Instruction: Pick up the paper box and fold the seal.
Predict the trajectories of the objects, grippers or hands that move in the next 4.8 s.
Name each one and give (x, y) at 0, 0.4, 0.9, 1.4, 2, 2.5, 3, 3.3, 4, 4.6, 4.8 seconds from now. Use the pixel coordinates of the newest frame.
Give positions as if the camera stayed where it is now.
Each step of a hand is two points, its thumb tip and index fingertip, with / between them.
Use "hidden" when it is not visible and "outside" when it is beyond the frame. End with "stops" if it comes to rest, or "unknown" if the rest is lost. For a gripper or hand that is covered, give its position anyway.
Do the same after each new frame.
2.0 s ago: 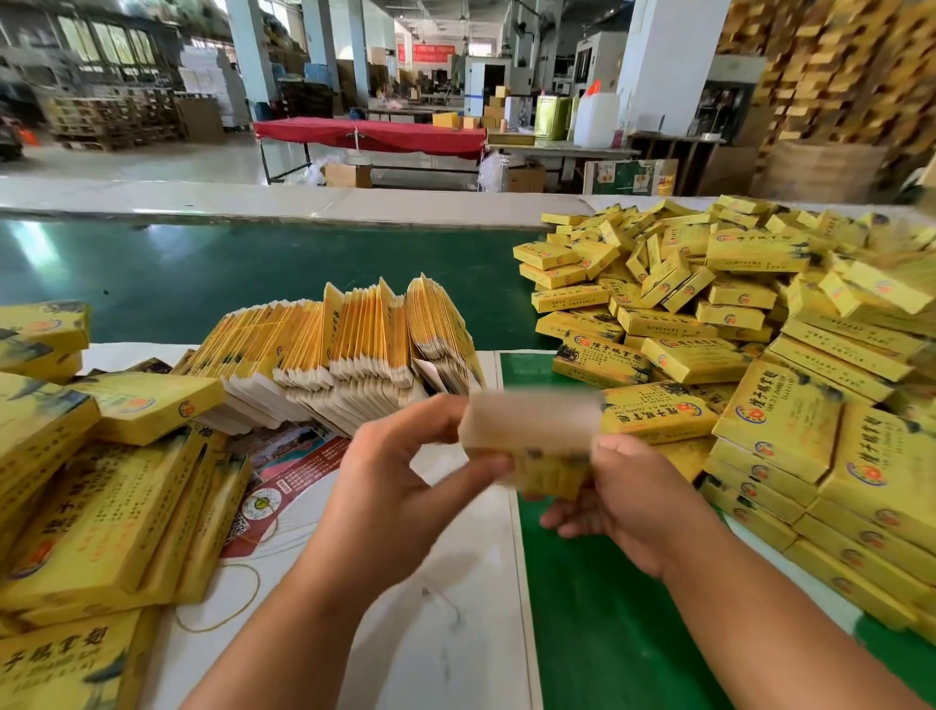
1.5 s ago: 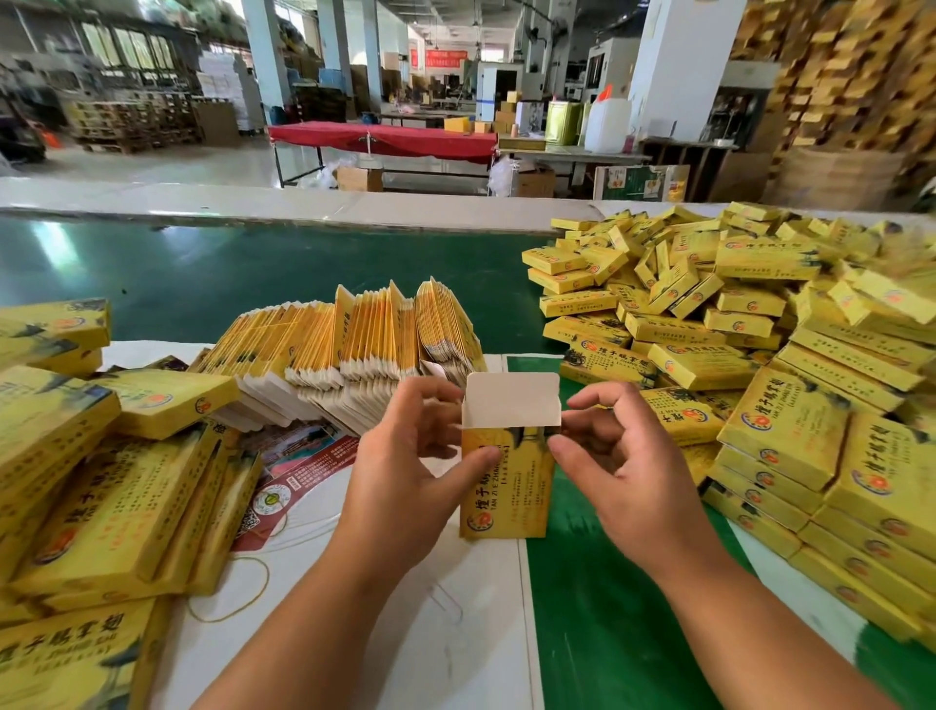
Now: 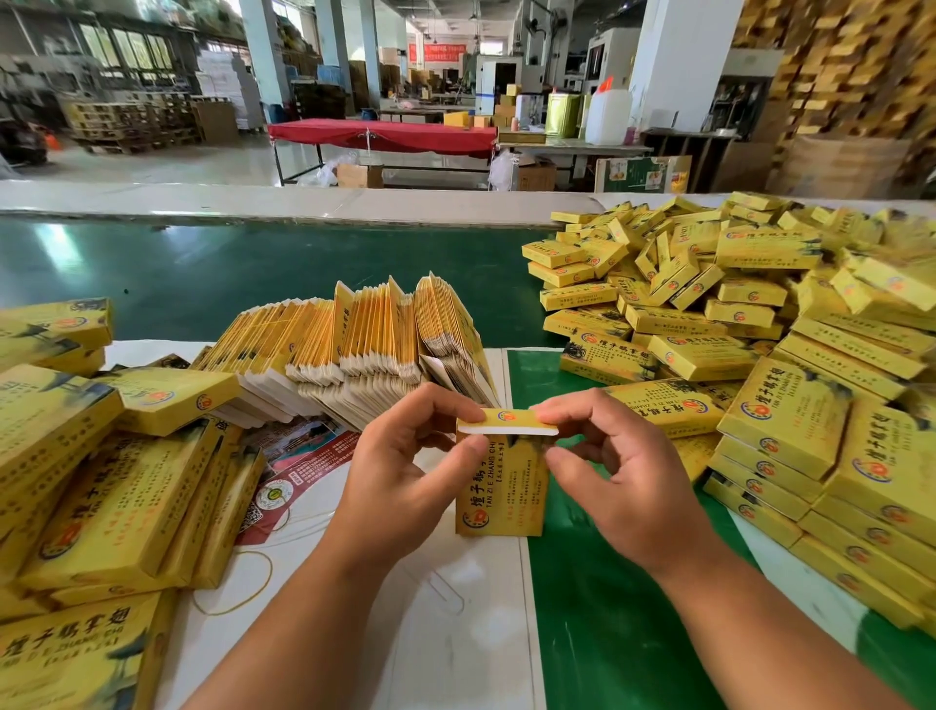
yellow paper box: (503, 474) (502, 476) (497, 450) (517, 450) (498, 449) (525, 468) (538, 462) (648, 300) (641, 310) (689, 332) (689, 332)
yellow paper box: hidden hidden hidden hidden hidden hidden hidden hidden hidden (466, 363) (484, 338)
left hand: (481, 429)/(485, 422) (488, 428)/(481, 416) (555, 496)/(495, 406) (550, 503)/(505, 402) (531, 483)/(480, 379) (492, 426)/(508, 408) (525, 468)/(534, 421) (513, 448)/(508, 416) (477, 426)/(481, 428) (451, 406)/(455, 422) (448, 403)/(453, 417)
right hand: (544, 444)/(533, 419) (537, 433)/(535, 424) (524, 424)/(539, 432) (558, 407)/(546, 428) (506, 454)/(498, 400) (544, 432)/(535, 406) (564, 447)/(545, 433) (657, 296)/(663, 278) (622, 316)/(629, 303) (475, 407)/(464, 378) (521, 354)/(526, 382)

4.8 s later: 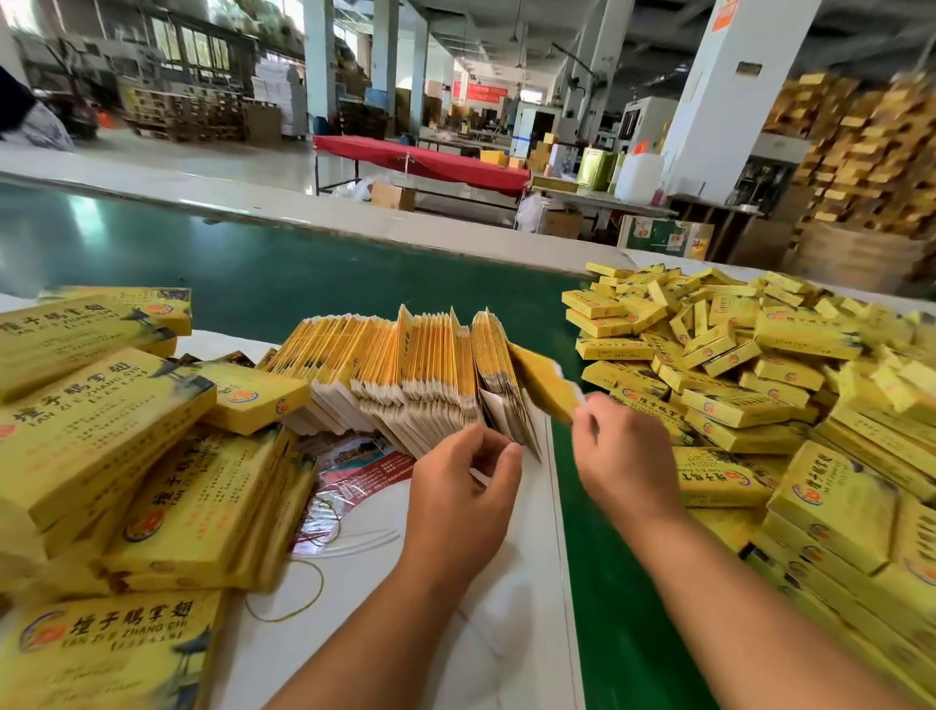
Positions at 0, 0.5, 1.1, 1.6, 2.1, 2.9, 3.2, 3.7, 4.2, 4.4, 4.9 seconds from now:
yellow paper box: (547, 384) (551, 437) (559, 539) (559, 598) (579, 532) (575, 535) (574, 541) (590, 574) (573, 558) (577, 563) (567, 581)

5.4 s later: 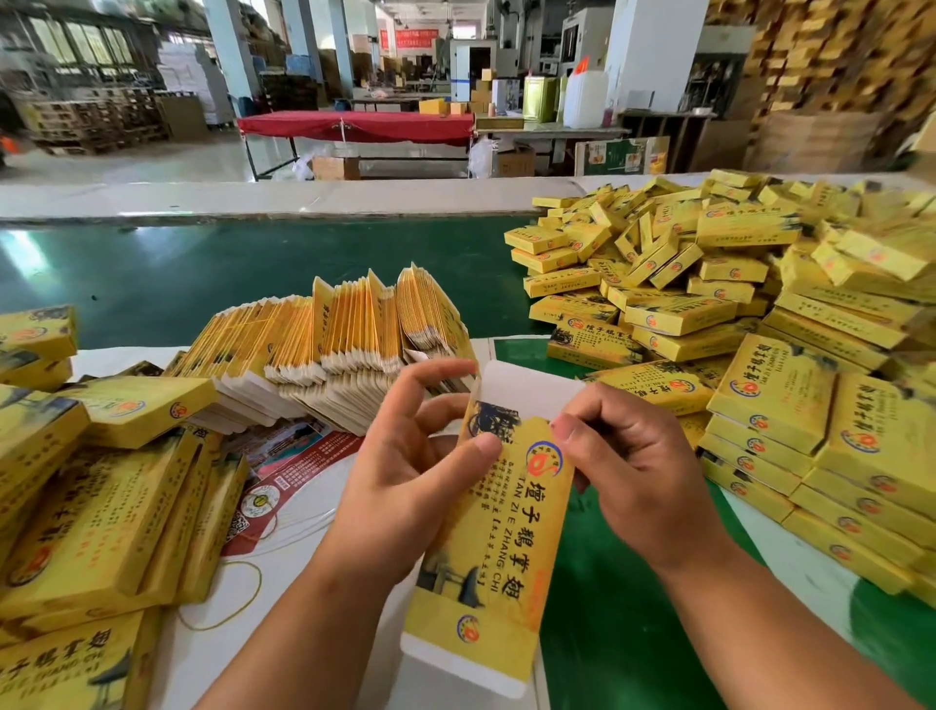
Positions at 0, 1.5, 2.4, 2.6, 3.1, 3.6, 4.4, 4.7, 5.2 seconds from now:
yellow paper box: (494, 524) (521, 541) (501, 476) (502, 462) (507, 460) (492, 462) (496, 454) (497, 459) (497, 465)
left hand: (499, 443)/(477, 371) (507, 428)/(487, 435) (569, 499)/(498, 420) (544, 503)/(497, 425) (546, 500)/(491, 397) (532, 495)/(470, 382) (489, 445)/(488, 424) (490, 450)/(469, 406) (494, 442)/(478, 433)
right hand: (558, 415)/(558, 453) (533, 438)/(517, 414) (527, 422)/(525, 416) (524, 418)/(526, 430) (532, 413)/(537, 430) (513, 437)/(501, 398) (566, 389)/(549, 397) (532, 430)/(551, 402) (535, 428)/(528, 427)

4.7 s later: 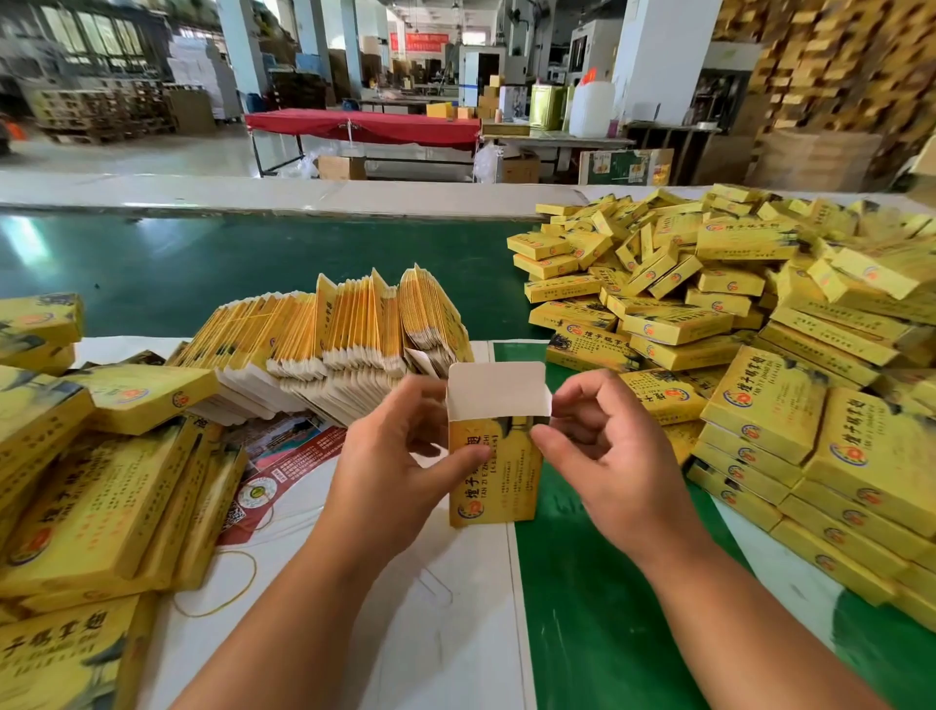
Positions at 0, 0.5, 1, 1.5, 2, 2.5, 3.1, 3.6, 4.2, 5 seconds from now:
yellow paper box: (494, 458) (495, 464) (494, 465) (497, 470) (493, 469) (504, 456) (489, 451) (492, 468) (513, 472) (697, 255)
left hand: (489, 449)/(469, 405) (492, 441)/(477, 432) (471, 429)/(462, 355) (473, 423)/(476, 416) (476, 422)/(473, 396) (542, 503)/(494, 393) (528, 482)/(469, 364) (523, 482)/(488, 388) (494, 440)/(499, 398) (502, 446)/(497, 421)
right hand: (530, 431)/(549, 404) (533, 428)/(526, 428) (530, 430)/(537, 357) (540, 425)/(523, 411) (527, 420)/(526, 416) (518, 420)/(511, 408) (508, 432)/(493, 391) (496, 445)/(479, 399) (530, 433)/(520, 394) (712, 259)/(723, 249)

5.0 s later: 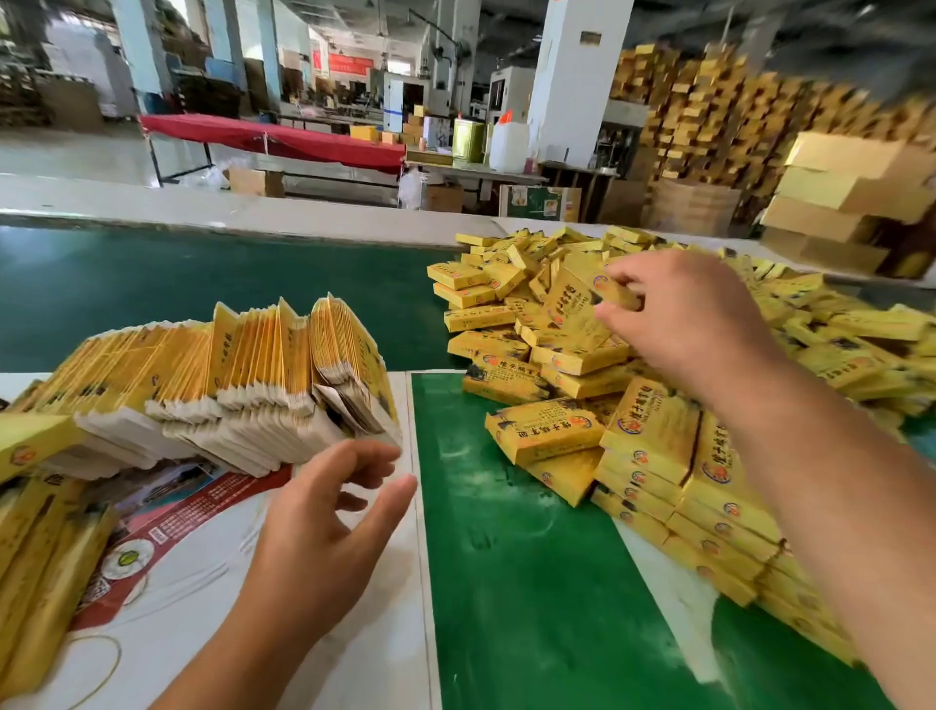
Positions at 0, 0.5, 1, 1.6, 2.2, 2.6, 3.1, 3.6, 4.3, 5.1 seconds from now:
yellow paper box: (588, 297) (612, 339) (622, 349) stops
yellow paper box: hidden hidden hidden (372, 373) (309, 489) (344, 566) (374, 571) (403, 564) (411, 519) (407, 543)
left hand: (410, 484)/(407, 458) (427, 498)/(419, 492) (379, 465)/(377, 483) (380, 461)/(381, 481) (331, 471)/(386, 459) (382, 457)/(433, 434) (421, 530)/(461, 503) (468, 576)/(468, 584) (464, 544)/(412, 476) (347, 445)/(388, 473)
right hand: (601, 300)/(611, 290) (575, 327)/(640, 332) (381, 403)/(411, 344) (385, 412)/(423, 427) (440, 415)/(421, 391) (475, 448)/(423, 409) (398, 516)/(407, 492) (456, 476)/(444, 499) (425, 485)/(411, 474) (442, 452)/(417, 493)

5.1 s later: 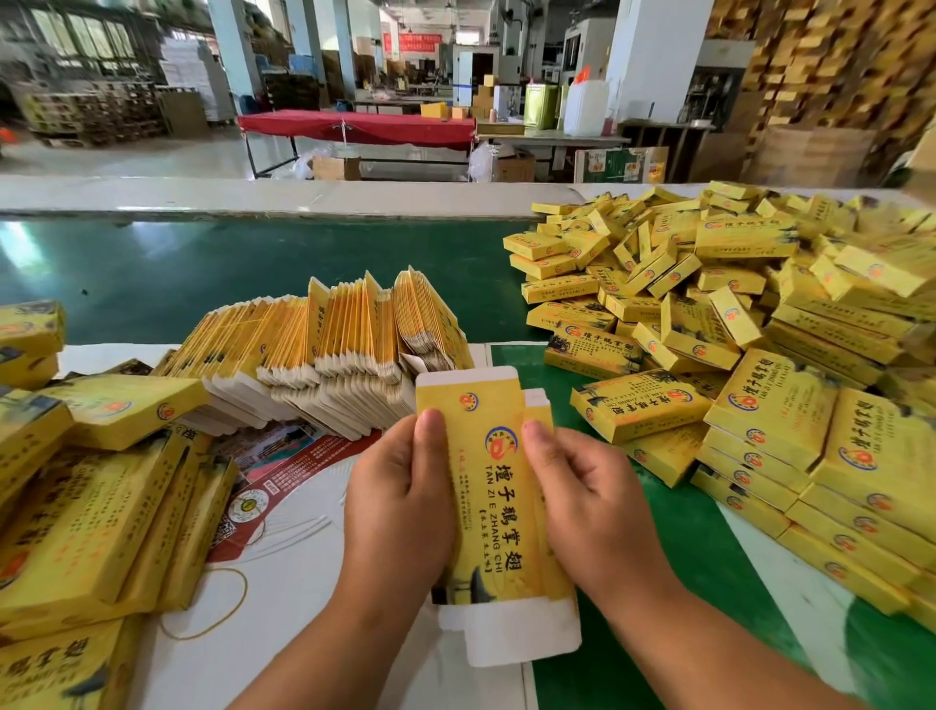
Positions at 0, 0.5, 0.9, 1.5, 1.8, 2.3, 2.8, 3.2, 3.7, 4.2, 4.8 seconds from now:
yellow paper box: (496, 512) (525, 484) (489, 510) (527, 553) (539, 556) (525, 539) (511, 556) (488, 562) (505, 474) (509, 462) (487, 460)
left hand: (436, 411)/(474, 441) (572, 482)/(516, 414) (512, 516)/(546, 462) (535, 494)/(521, 421) (539, 499)/(527, 449) (520, 454)/(483, 386) (494, 447)/(489, 440) (489, 447)/(493, 448) (570, 517)/(502, 416) (534, 519)/(488, 406) (513, 503)/(462, 389)
right hand: (532, 421)/(504, 464) (543, 409)/(527, 439) (540, 414)/(547, 390) (584, 412)/(597, 484) (580, 406)/(568, 468) (544, 438)/(553, 377) (534, 444)/(519, 427) (537, 433)/(504, 439) (524, 426)/(520, 406) (542, 417)/(530, 425) (499, 448)/(495, 395)

